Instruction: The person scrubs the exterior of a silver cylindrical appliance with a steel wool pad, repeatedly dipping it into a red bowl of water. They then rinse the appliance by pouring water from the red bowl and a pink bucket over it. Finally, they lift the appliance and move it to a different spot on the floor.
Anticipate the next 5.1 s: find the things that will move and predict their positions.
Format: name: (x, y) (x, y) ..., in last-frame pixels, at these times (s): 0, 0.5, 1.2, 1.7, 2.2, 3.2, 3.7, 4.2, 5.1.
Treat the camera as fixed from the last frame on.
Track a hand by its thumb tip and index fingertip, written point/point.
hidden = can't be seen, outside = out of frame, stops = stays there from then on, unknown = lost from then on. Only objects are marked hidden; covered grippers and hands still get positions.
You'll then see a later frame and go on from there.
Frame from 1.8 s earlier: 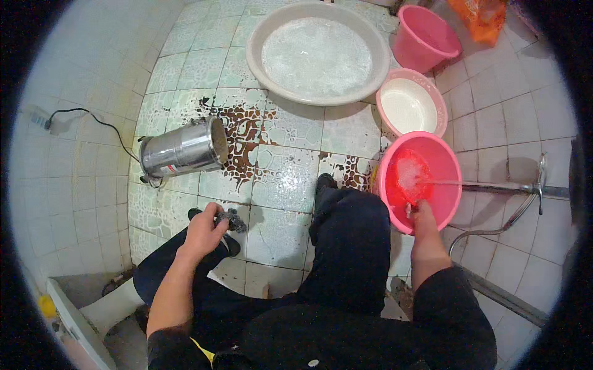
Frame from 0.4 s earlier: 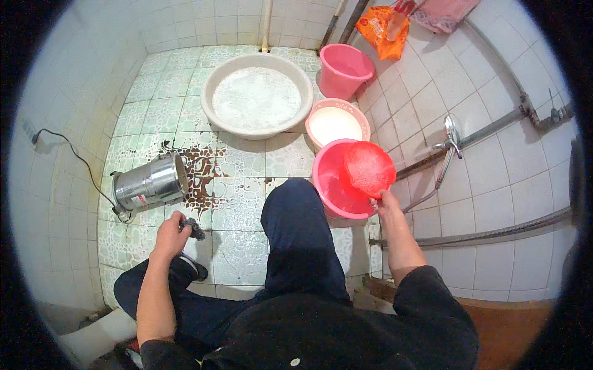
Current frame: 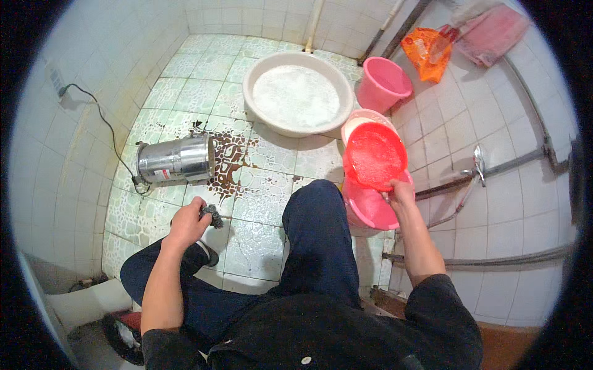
red plastic bowl: (375, 155) (258, 159) (243, 154) (243, 154) (259, 159) (266, 159) stops
steel wool pad: (211, 216) (194, 237) (235, 175) (240, 170) (248, 162) (207, 174) (207, 155) (207, 173) (266, 168)
left hand: (209, 217)/(202, 208) (190, 242)/(184, 237) (225, 175)/(226, 177) (224, 181)/(216, 176) (252, 181)/(246, 174) (204, 156)/(204, 139) (209, 163)/(209, 142) (206, 160)/(207, 141) (213, 167)/(209, 137)
right hand: (387, 181)/(386, 177) (278, 170)/(277, 172) (248, 171)/(243, 153) (244, 173)/(240, 163) (255, 170)/(250, 157) (211, 173)/(211, 168) (213, 163)/(209, 157) (210, 172)/(210, 170) (269, 172)/(267, 169)

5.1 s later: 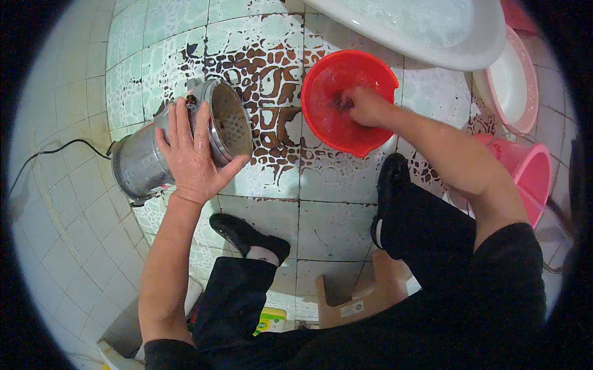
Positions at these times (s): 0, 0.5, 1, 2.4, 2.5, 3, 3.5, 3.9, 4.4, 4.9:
steel wool pad: (342, 102) (243, 154) (242, 159) (232, 121) (232, 139) (232, 140) (239, 144) (342, 88) (224, 106) (232, 142)
left hand: (244, 154)/(209, 101) (232, 145)/(212, 108) (223, 141)/(205, 109) (222, 137)/(209, 106) (219, 138)/(207, 109) (215, 138)/(204, 110) (219, 134)/(210, 107) (234, 152)/(203, 116) (223, 132)/(211, 102) (226, 140)/(210, 106)
right hand: (350, 111)/(344, 103) (244, 157)/(242, 154) (229, 157)/(226, 153) (234, 126)/(226, 113) (237, 146)/(233, 139) (245, 145)/(238, 142) (248, 150)/(241, 141) (357, 103)/(345, 91) (234, 115)/(221, 100) (236, 154)/(233, 146)

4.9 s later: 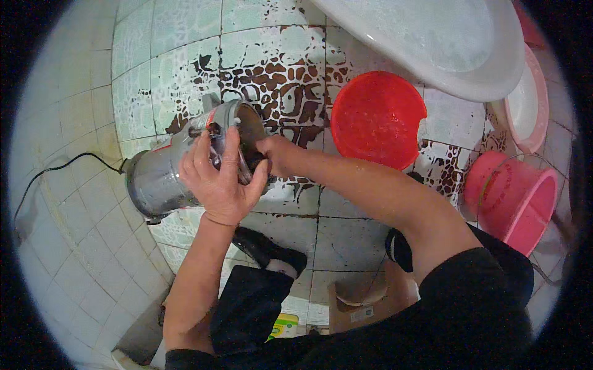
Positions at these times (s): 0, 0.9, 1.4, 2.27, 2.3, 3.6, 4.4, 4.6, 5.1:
steel wool pad: (253, 157) (243, 149) (254, 155) (369, 110) (372, 112) (250, 147) (321, 131) (358, 107) (249, 133)
left hand: (252, 162)/(236, 128) (244, 162)/(233, 130) (245, 161)/(232, 128) (243, 149)/(231, 123) (245, 146)/(233, 120) (244, 159)/(231, 130) (260, 168)/(230, 132) (257, 163)/(232, 129) (258, 168)/(231, 129)
right hand: (257, 169)/(254, 161) (250, 156)/(248, 146) (258, 158)/(255, 153) (374, 129)/(361, 117) (383, 126)/(369, 116) (257, 151)/(250, 136) (321, 139)/(306, 120) (367, 119)/(358, 104) (264, 142)/(254, 129)

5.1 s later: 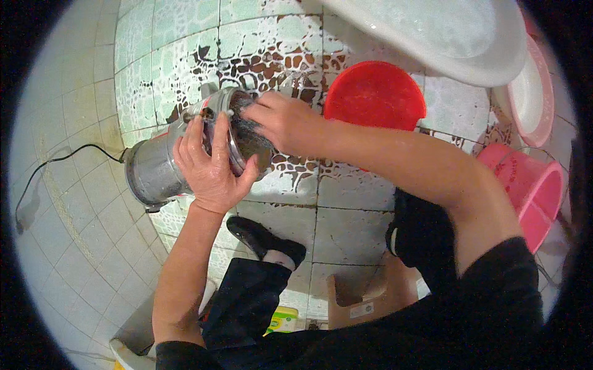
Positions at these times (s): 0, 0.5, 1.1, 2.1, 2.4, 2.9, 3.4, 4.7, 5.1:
steel wool pad: (246, 120) (246, 120) (255, 141) (262, 112) (374, 100) (260, 165) (270, 170) (354, 93) (319, 119)
left hand: (253, 156)/(225, 114) (244, 151)/(226, 117) (244, 150)/(228, 119) (248, 144)/(232, 114) (250, 137)/(238, 106) (240, 148)/(232, 118) (240, 149)/(231, 119) (246, 155)/(230, 125) (236, 144)/(225, 108)
right hand: (261, 130)/(251, 116) (259, 130)/(251, 120) (270, 143)/(260, 134) (276, 123)/(271, 107) (382, 103)/(377, 90) (247, 157)/(246, 158) (249, 169)/(243, 163) (364, 99)/(359, 84) (313, 123)/(313, 104)

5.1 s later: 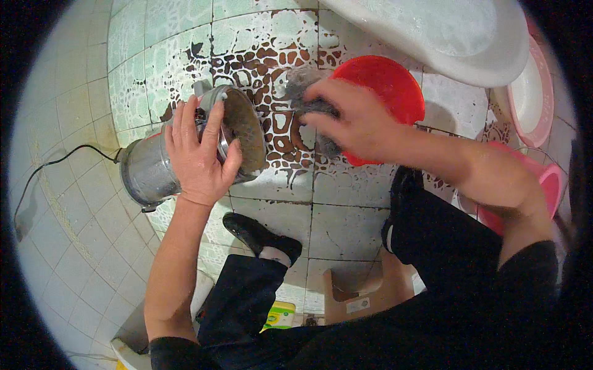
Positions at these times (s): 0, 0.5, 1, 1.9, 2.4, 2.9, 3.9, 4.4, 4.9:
steel wool pad: (317, 116) (260, 167) (253, 127) (256, 144) (255, 128) (344, 105) (252, 137) (254, 146) (251, 126)
left hand: (232, 141)/(220, 104) (231, 137)/(220, 102) (231, 134)/(224, 98) (234, 136)/(228, 100) (234, 137)/(227, 100) (229, 140)/(215, 122) (232, 132)/(228, 103) stops
right hand: (310, 120)/(311, 101) (244, 156)/(239, 152) (267, 135)/(260, 119) (251, 146)/(241, 129) (258, 135)/(253, 120) (360, 112)/(350, 96) (255, 135)/(246, 122) (240, 131)/(238, 132) (256, 133)/(243, 119)

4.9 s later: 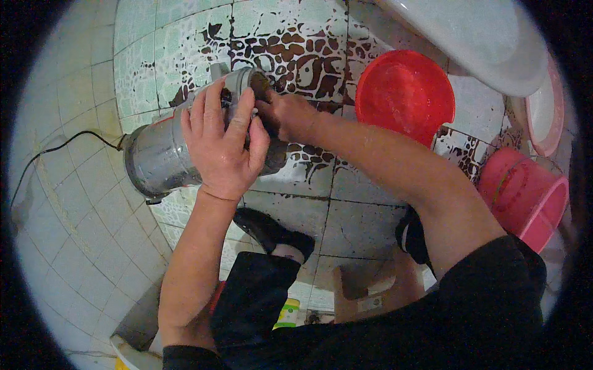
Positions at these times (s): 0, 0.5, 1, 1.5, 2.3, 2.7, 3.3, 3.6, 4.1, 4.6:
red plastic bowl: (405, 100) (405, 100) (405, 100) (405, 100) (405, 100) (405, 100) (394, 85) (446, 111) (358, 104) (387, 96)
steel wool pad: (267, 118) (272, 120) (261, 84) (263, 112) (481, 133) (447, 145) (293, 217) (274, 218) (292, 241) (298, 255)
left hand: (249, 121)/(253, 88) (257, 122)/(254, 91) (248, 118)/(252, 88) (246, 119)/(249, 89) (309, 142)/(303, 113) (393, 125)/(381, 118) (268, 202)/(286, 210) (242, 205)/(269, 204) (285, 222)/(280, 225) (302, 229)/(294, 239)
right hand: (272, 125)/(258, 110) (278, 126)/(267, 114) (261, 84)/(257, 85) (273, 126)/(264, 111) (482, 144)/(479, 125) (446, 167)/(445, 135) (410, 121)/(404, 121) (467, 134)/(462, 138) (390, 121)/(392, 129) (380, 119)/(394, 116)

